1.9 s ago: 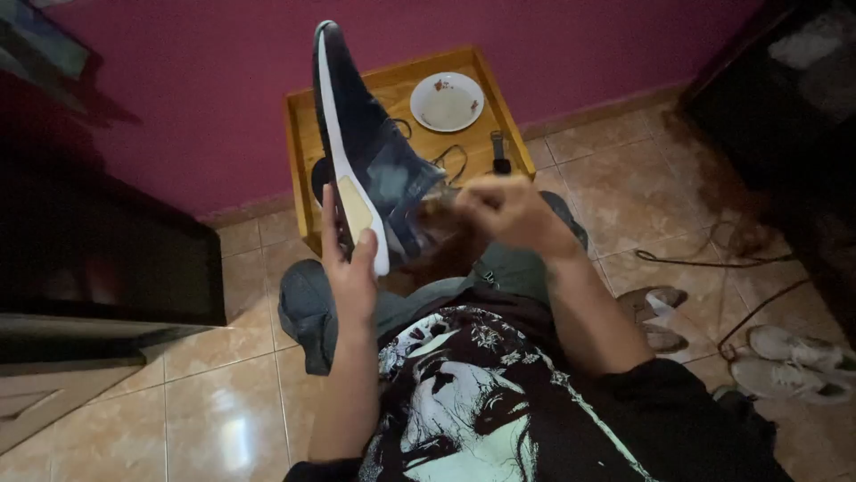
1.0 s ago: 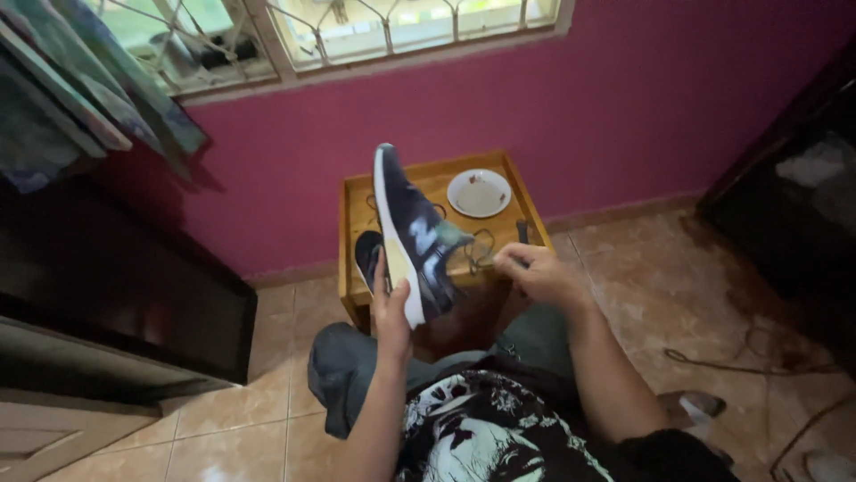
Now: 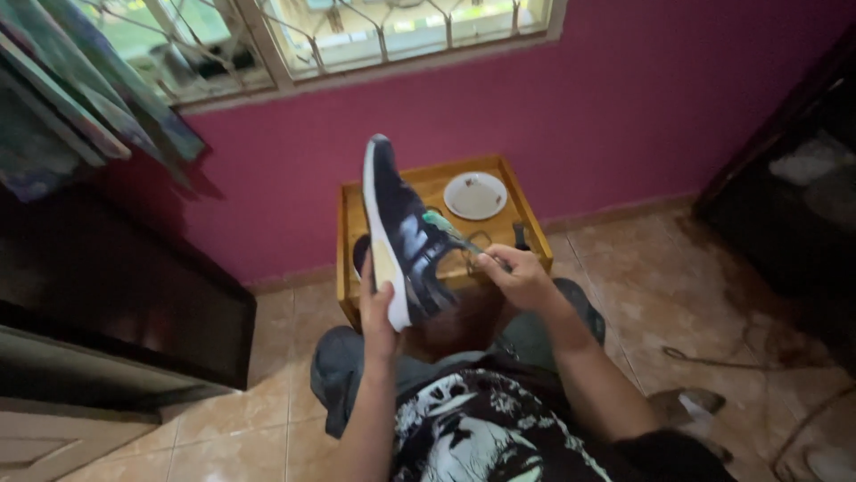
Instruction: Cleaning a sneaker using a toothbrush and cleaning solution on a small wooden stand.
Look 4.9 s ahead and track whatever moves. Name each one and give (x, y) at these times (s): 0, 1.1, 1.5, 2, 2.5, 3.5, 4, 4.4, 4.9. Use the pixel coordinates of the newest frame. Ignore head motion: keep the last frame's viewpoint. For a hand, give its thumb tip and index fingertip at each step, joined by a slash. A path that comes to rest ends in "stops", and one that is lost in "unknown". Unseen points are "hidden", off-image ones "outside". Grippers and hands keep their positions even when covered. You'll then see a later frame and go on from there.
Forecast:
navy sneaker with white midsole: (404, 236) (370, 228) (368, 223) (369, 223) (358, 221) (363, 232) (364, 226) (376, 227) (381, 228)
green toothbrush: (463, 241) (454, 245) (452, 251) (458, 253) (458, 243) (433, 283) (463, 247) (429, 273) (450, 253)
left hand: (383, 278)/(366, 250) (367, 284)/(348, 255) (374, 290)/(342, 253) (376, 294)/(335, 252) (360, 300)/(333, 262) (341, 289)/(371, 274) (338, 308)/(376, 300) (339, 304)/(378, 286) (362, 311)/(385, 291)
right hand: (476, 257)/(480, 267) (474, 260)/(481, 267) (473, 270)/(480, 275) (480, 267)/(486, 279) (475, 265)/(481, 277) (463, 293)/(469, 297) (491, 275)/(490, 257) (465, 287)/(453, 275) (493, 298)/(481, 271)

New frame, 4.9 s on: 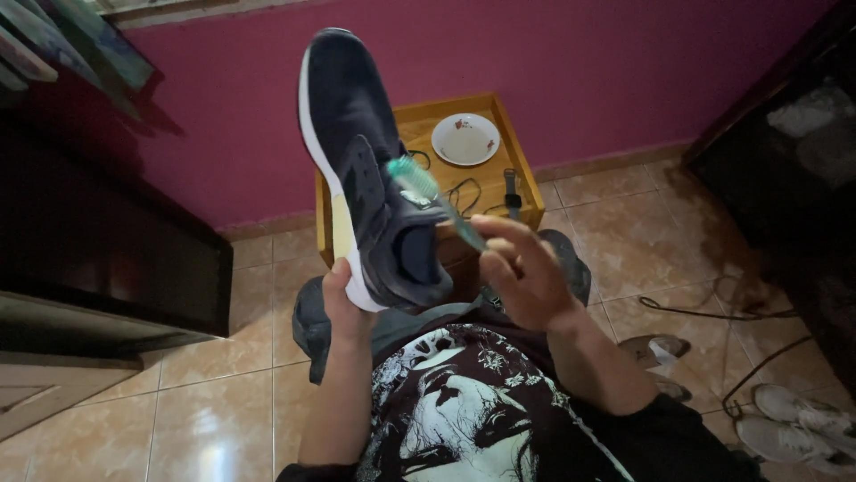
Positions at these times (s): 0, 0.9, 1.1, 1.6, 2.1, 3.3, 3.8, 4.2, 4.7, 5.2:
navy sneaker with white midsole: (364, 174) (405, 176) (383, 173) (375, 170) (355, 169) (357, 139) (375, 100) (392, 66) (438, 31) (488, 15)
green toothbrush: (441, 205) (455, 185) (449, 195) (455, 217) (449, 214) (440, 165) (433, 100) (443, 69) (492, 32) (545, 25)
left hand: (344, 264)/(369, 243) (393, 269)/(350, 204) (379, 265)/(337, 208) (357, 254)/(328, 207) (348, 248)/(313, 197) (345, 206)/(315, 162) (362, 155)/(335, 114) (369, 124)/(351, 81) (414, 89)/(398, 45) (460, 79)/(447, 34)
right hand: (486, 255)/(474, 225) (503, 235)/(478, 203) (495, 235)/(468, 208) (491, 239)/(462, 211) (490, 237)/(460, 215) (480, 190)/(457, 184) (459, 147)/(451, 134) (465, 112)/(459, 105) (509, 81)/(500, 76) (555, 78)/(547, 71)

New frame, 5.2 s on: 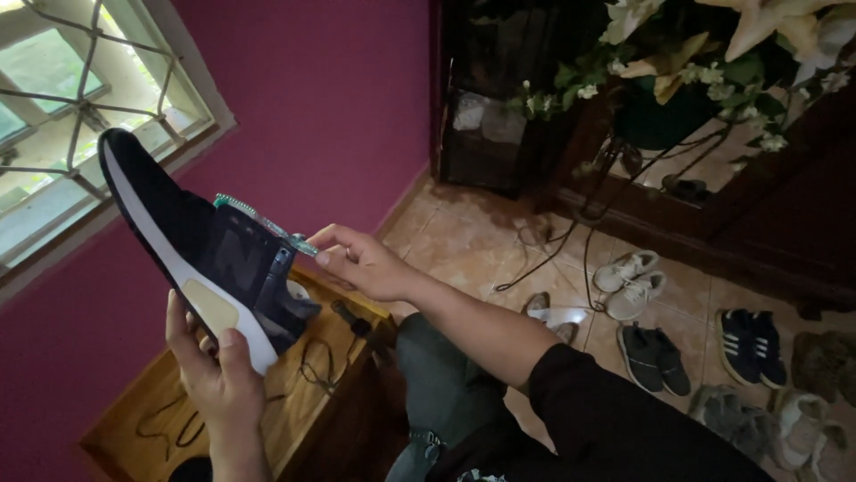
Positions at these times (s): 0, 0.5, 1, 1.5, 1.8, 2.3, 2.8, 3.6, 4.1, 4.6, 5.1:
navy sneaker with white midsole: (205, 254) (189, 275) (184, 382) (217, 477) outside outside outside outside outside outside outside
green toothbrush: (270, 226) (294, 262) (309, 355) (312, 413) (279, 432) outside outside outside (208, 476) outside outside
left hand: (227, 329)/(173, 298) (214, 354)/(146, 328) (206, 455)/(139, 444) outside outside outside outside outside outside outside outside
right hand: (319, 259)/(305, 255) (317, 273)/(298, 261) (333, 361)/(311, 350) (335, 415)/(313, 414) (308, 417)/(289, 415) outside (241, 474)/outside (264, 461)/(235, 460) (275, 395)/(263, 406) outside (242, 405)/(213, 422)

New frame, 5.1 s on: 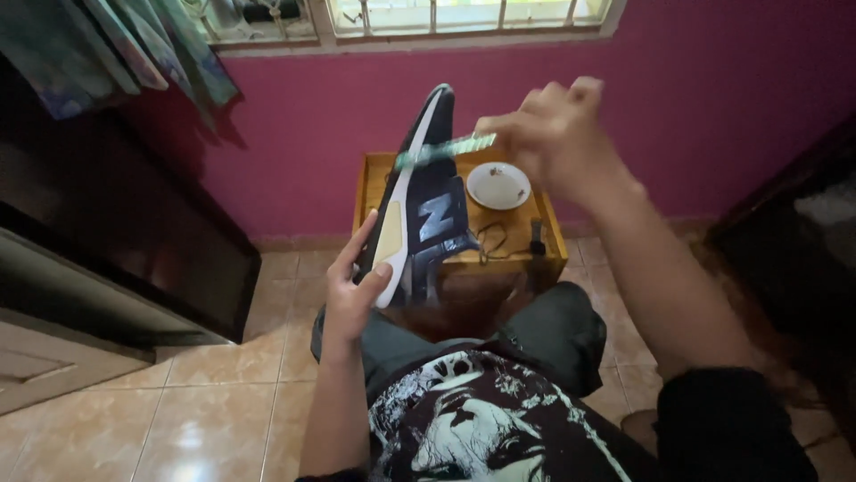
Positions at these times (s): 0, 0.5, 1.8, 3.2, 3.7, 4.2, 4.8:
navy sneaker with white midsole: (421, 204) (410, 200) (421, 192) (417, 179) (434, 185) (445, 186) (479, 217)
green toothbrush: (448, 149) (418, 235) (450, 179) (440, 243) (500, 198) (610, 145) (607, 196)
left hand: (397, 267)/(376, 215) (386, 265)/(368, 212) (400, 283)/(374, 218) (415, 264)/(380, 220) (424, 268)/(394, 228) (430, 273)/(398, 234) (448, 273)/(374, 220)
right hand: (502, 135)/(486, 127) (462, 211)/(455, 213) (497, 168)/(489, 165) (486, 247)/(477, 228) (532, 209)/(529, 198) (602, 189)/(602, 174) (545, 228)/(530, 235)

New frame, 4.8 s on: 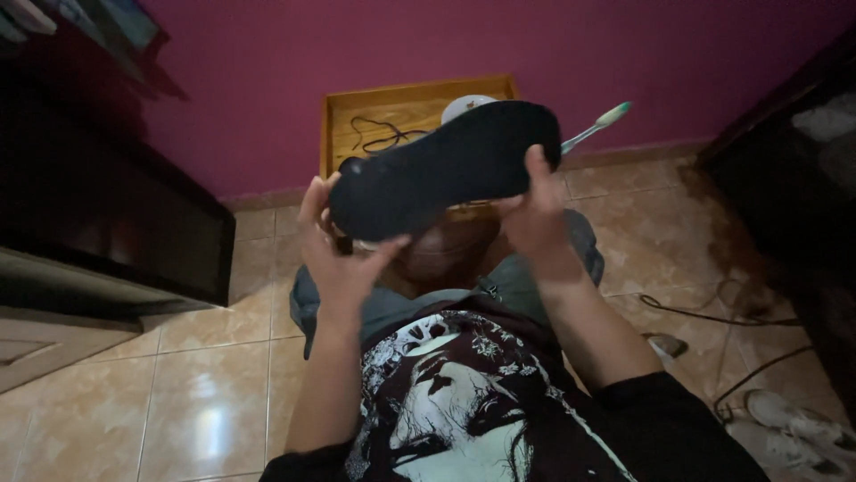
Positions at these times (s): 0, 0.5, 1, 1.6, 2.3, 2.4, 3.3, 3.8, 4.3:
navy sneaker with white midsole: (444, 167) (411, 187) (378, 177) (383, 176) (384, 180) stops
green toothbrush: (588, 131) (513, 173) (421, 168) (368, 234) (472, 131) (453, 144) (406, 183) (462, 141) (461, 140)
left hand: (410, 235)/(316, 182) (402, 242)/(332, 183) (396, 220)/(320, 189) (384, 215)/(329, 192) (354, 212)/(321, 207) (354, 212)/(324, 205) (384, 222)/(323, 199) (364, 211)/(321, 200) (352, 224)/(321, 220)
right hand: (521, 173)/(505, 181) (494, 153)/(465, 166) (445, 201)/(435, 219) (405, 254)/(408, 252) (494, 162)/(492, 179) (481, 175)/(478, 190) (423, 214)/(422, 224) (489, 180)/(480, 165) (470, 190)/(466, 187)

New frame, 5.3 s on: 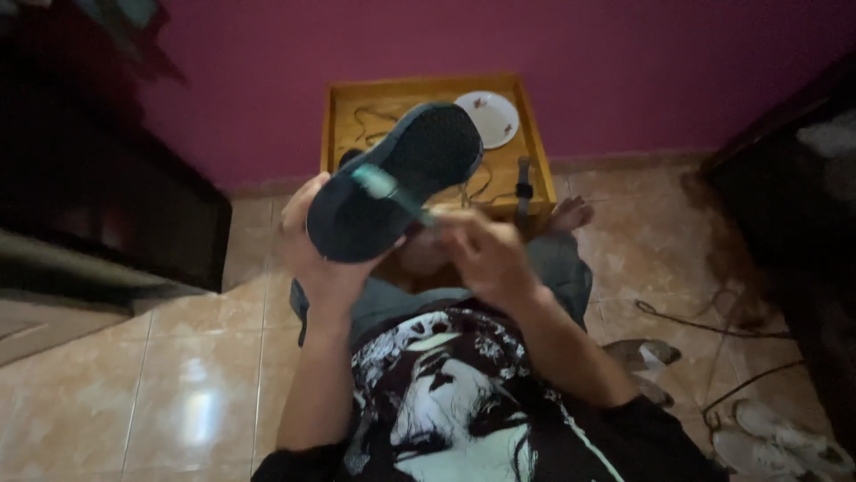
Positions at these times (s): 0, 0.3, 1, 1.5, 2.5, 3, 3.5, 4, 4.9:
navy sneaker with white midsole: (395, 181) (394, 188) (391, 182) (360, 155) (407, 171) (396, 171) (403, 173) (446, 190) (388, 154)
green toothbrush: (403, 201) (425, 181) (425, 175) (399, 188) (428, 164) (420, 172) (422, 184) (540, 163) (483, 136)
left hand: (404, 240)/(313, 191) (406, 232)/(338, 182) (404, 224)/(327, 173) (381, 202)/(271, 181) (393, 224)/(321, 204) (373, 240)/(309, 220) (373, 218)/(337, 208) (421, 253)/(447, 265) (391, 210)/(329, 185)
right hand: (441, 234)/(434, 230) (465, 206)/(459, 218) (465, 199)/(450, 200) (425, 221)/(421, 214) (462, 187)/(469, 181) (448, 215)/(449, 203) (449, 222)/(452, 207) (479, 198)/(464, 201) (497, 172)/(490, 211)

